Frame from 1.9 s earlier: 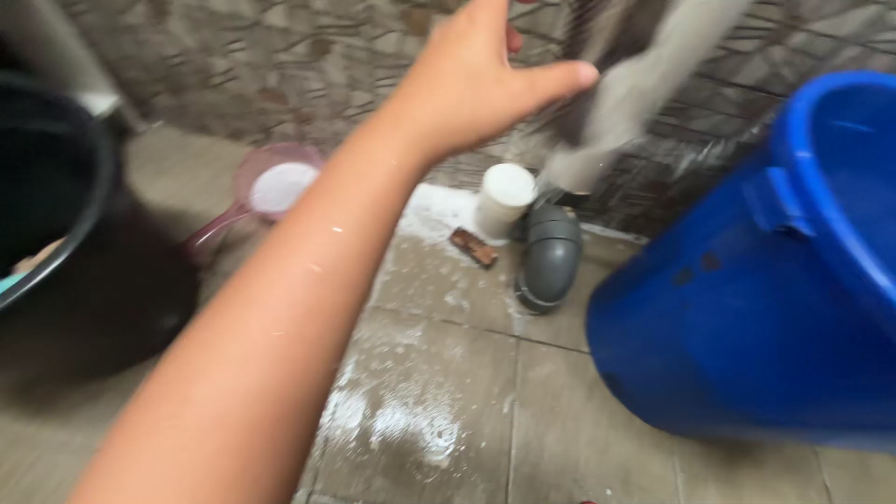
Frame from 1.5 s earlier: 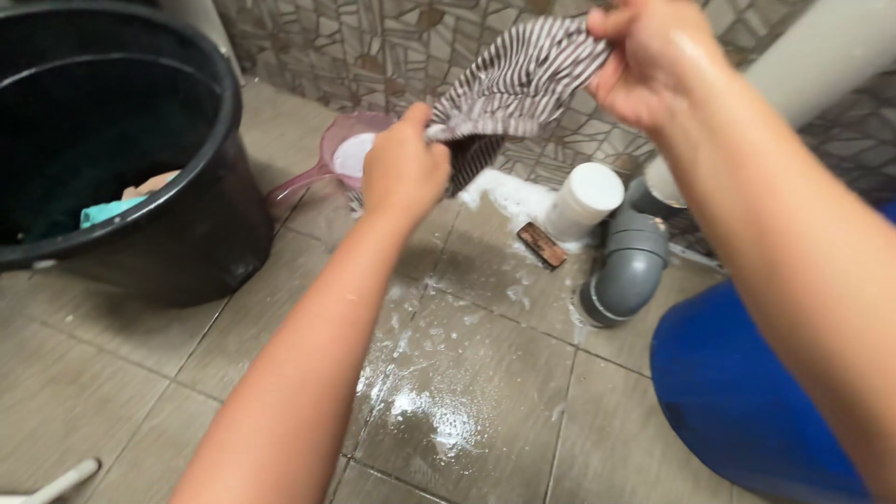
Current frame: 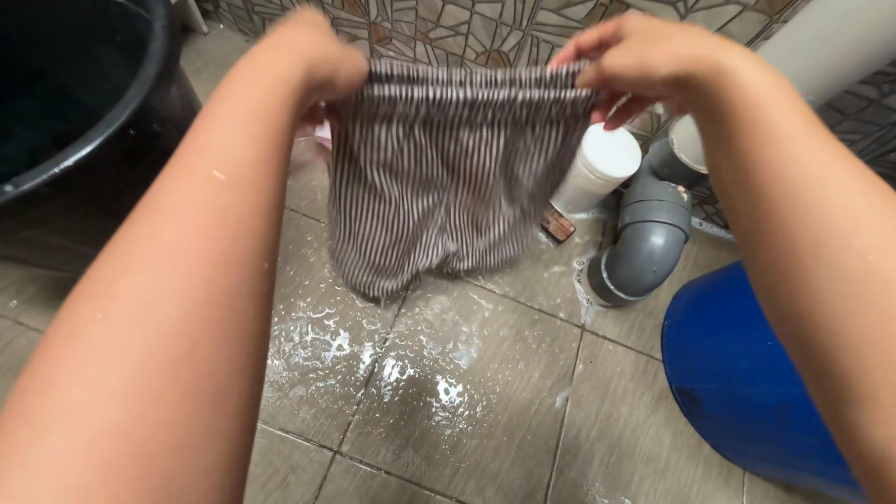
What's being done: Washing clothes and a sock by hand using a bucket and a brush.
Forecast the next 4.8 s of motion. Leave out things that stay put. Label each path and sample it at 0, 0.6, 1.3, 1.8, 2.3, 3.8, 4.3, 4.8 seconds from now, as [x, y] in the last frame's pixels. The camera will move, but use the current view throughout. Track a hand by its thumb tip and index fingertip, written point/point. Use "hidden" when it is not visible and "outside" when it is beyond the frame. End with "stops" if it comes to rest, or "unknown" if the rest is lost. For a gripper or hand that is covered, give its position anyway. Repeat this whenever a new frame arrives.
striped shorts: [448, 171] [439, 236] [419, 237] [422, 234] [423, 224] [420, 230] stops
brown wooden scrub brush: [556, 223] [556, 223] [430, 174] [336, 61] [364, 89] [420, 197] [443, 209] [462, 179]
left hand: [350, 78]/[330, 92] [401, 296]/[389, 279] [383, 304]/[349, 258] [390, 292]/[346, 259] [393, 281]/[342, 247] [420, 338]/[409, 282] stops
right hand: [578, 90]/[553, 81] [526, 261]/[519, 255] [444, 226]/[439, 223] [363, 94]/[353, 68] [391, 86]/[372, 97] [413, 258]/[422, 263] [441, 265]/[442, 249] [459, 197]/[464, 215]

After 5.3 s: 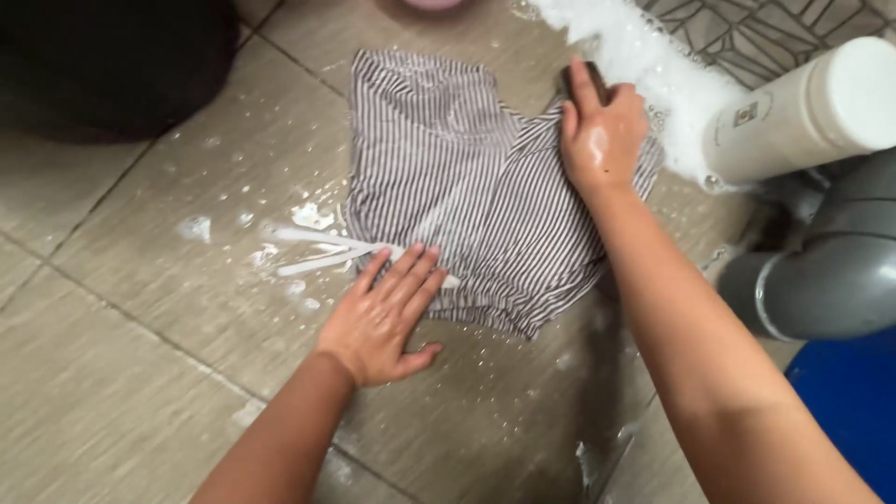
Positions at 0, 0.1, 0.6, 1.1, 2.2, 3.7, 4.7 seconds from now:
striped shorts: [483, 193] [483, 190] [530, 213] [525, 206] [490, 223] [510, 219] [524, 197]
brown wooden scrub brush: [588, 87] [601, 102] [469, 244] [440, 235] [492, 69] [479, 151] [477, 222]
left hand: [437, 346]/[438, 263] [436, 343]/[434, 264] [434, 358]/[445, 285] [434, 358]/[444, 282] [440, 360]/[448, 274] [445, 349]/[451, 263] [448, 350]/[458, 262]
right hand: [564, 113]/[568, 68] [577, 120]/[589, 72] [464, 258]/[444, 236] [423, 218]/[408, 205] [485, 99]/[470, 64] [453, 172]/[457, 146] [465, 188]/[508, 178]

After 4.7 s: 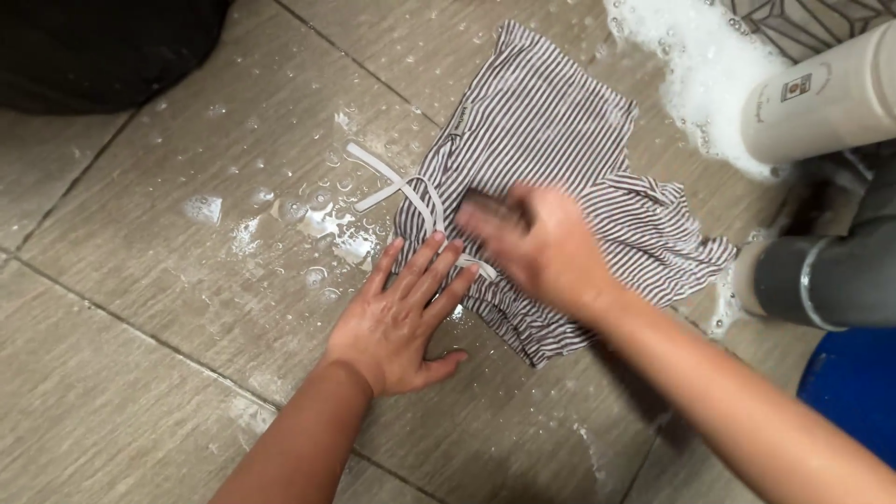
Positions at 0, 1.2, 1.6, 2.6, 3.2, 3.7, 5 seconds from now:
striped shorts: [553, 189] [550, 199] [539, 203] [566, 187] [544, 203] [546, 191] [558, 189]
brown wooden scrub brush: [497, 214] outside outside [463, 188] [548, 109] [595, 115] [527, 186]
left hand: [465, 356]/[476, 259] [469, 352]/[475, 257] [463, 349]/[470, 258] [466, 339]/[470, 252] [466, 339]/[469, 251] [467, 337]/[468, 251] [466, 328]/[470, 244]
right hand: [486, 177]/[532, 165] outside outside [472, 155]/[484, 132] [524, 127]/[524, 110] [570, 130]/[563, 94] [531, 142]/[549, 164]

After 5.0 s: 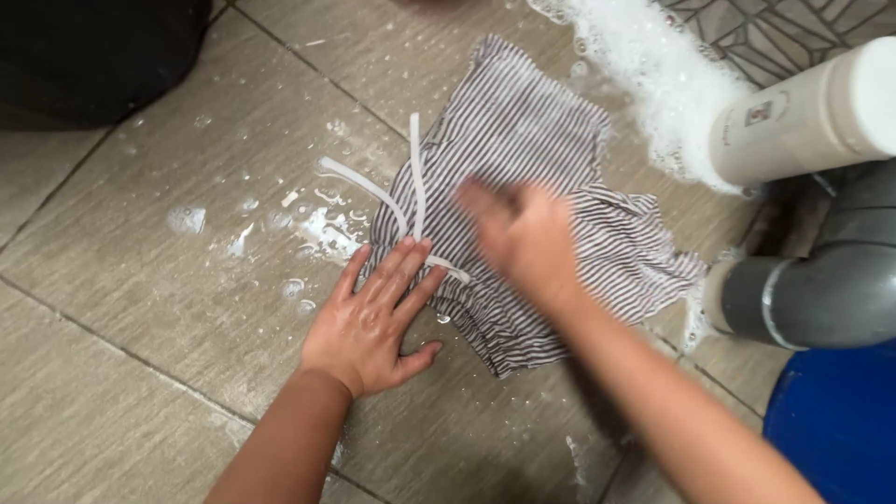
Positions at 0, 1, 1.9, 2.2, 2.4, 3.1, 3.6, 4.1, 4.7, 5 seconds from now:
striped shorts: [525, 203] [539, 215] [440, 199] [434, 192] [438, 183] [429, 183] [425, 182] [416, 172] [445, 177] [515, 143]
brown wooden scrub brush: [497, 200] [695, 263] [514, 176] [505, 208] [570, 176] [504, 221] [472, 214] [453, 243] [674, 261] [671, 268]
left hand: [438, 340]/[441, 257] [514, 194]/[519, 148] [445, 369]/[453, 306] [443, 359]/[454, 293] [445, 357]/[455, 293] [434, 345]/[443, 298] [437, 349]/[443, 295] [444, 352]/[443, 292] [468, 295]/[449, 279] [556, 119]/[499, 167]
right hand: [499, 158]/[519, 178] [694, 258]/[717, 221] [504, 169]/[492, 171] [494, 215]/[485, 181] [539, 177]/[536, 143] [481, 218]/[496, 204] [474, 226]/[450, 198] [448, 219]/[449, 201] [640, 274]/[675, 237] [642, 281]/[682, 245]

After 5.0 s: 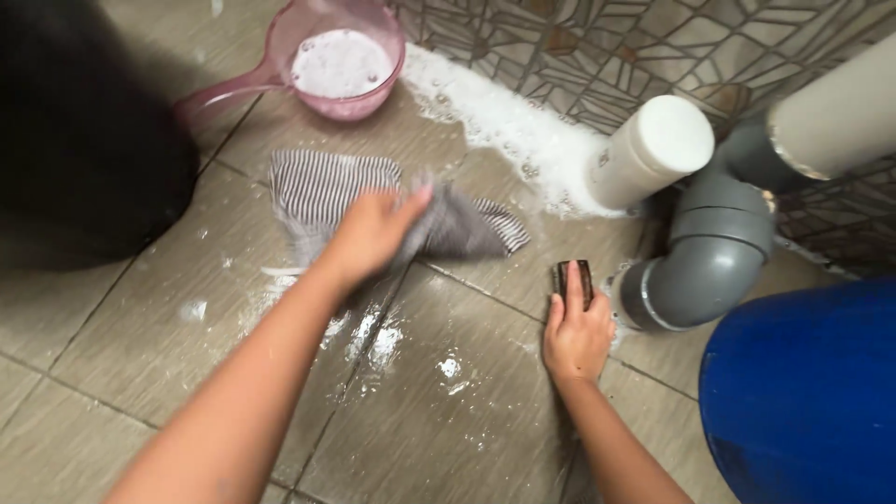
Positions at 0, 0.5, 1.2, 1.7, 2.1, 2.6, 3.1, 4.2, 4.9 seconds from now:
striped shorts: [406, 213] [461, 133] [414, 239] [434, 264] [431, 259] [417, 264] [424, 256] [427, 251] [429, 250]
brown wooden scrub brush: [573, 284] [574, 284] [581, 262] [540, 198] [473, 159] [378, 105] [438, 185] [463, 213] [414, 312]
left hand: [425, 193]/[402, 231] [322, 60]/[374, 52] [389, 327]/[387, 315] [417, 327]/[359, 261] [411, 316]/[350, 255] [402, 314]/[340, 255] [396, 323]/[335, 268] [399, 328]/[330, 272] [399, 330]/[329, 271]
right hand: [555, 300]/[574, 264] [557, 298]/[574, 263] [573, 266]/[590, 238] [527, 207]/[531, 174] unknown

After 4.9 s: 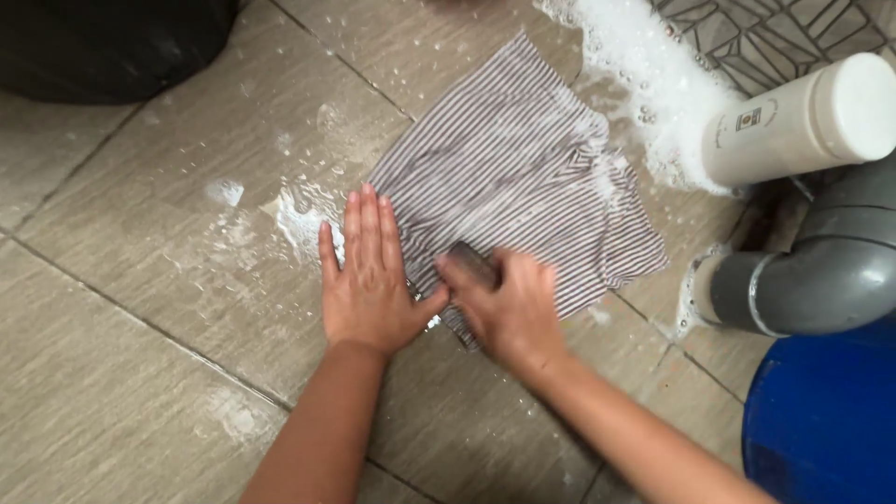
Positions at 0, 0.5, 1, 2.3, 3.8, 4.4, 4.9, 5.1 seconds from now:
striped shorts: [507, 196] [512, 192] [519, 193] [513, 199] [500, 188] [525, 183] [518, 186] [496, 188]
brown wooden scrub brush: [473, 267] [510, 273] [581, 250] [496, 130] [546, 24] [411, 168] [472, 95] [544, 36]
right hand: [481, 256]/[480, 238] [507, 241]/[519, 267] [597, 245]/[583, 231] [489, 141]/[490, 120] [494, 50]/[514, 37] [409, 152]/[398, 132] [457, 89]/[471, 94] [499, 62]/[518, 55]

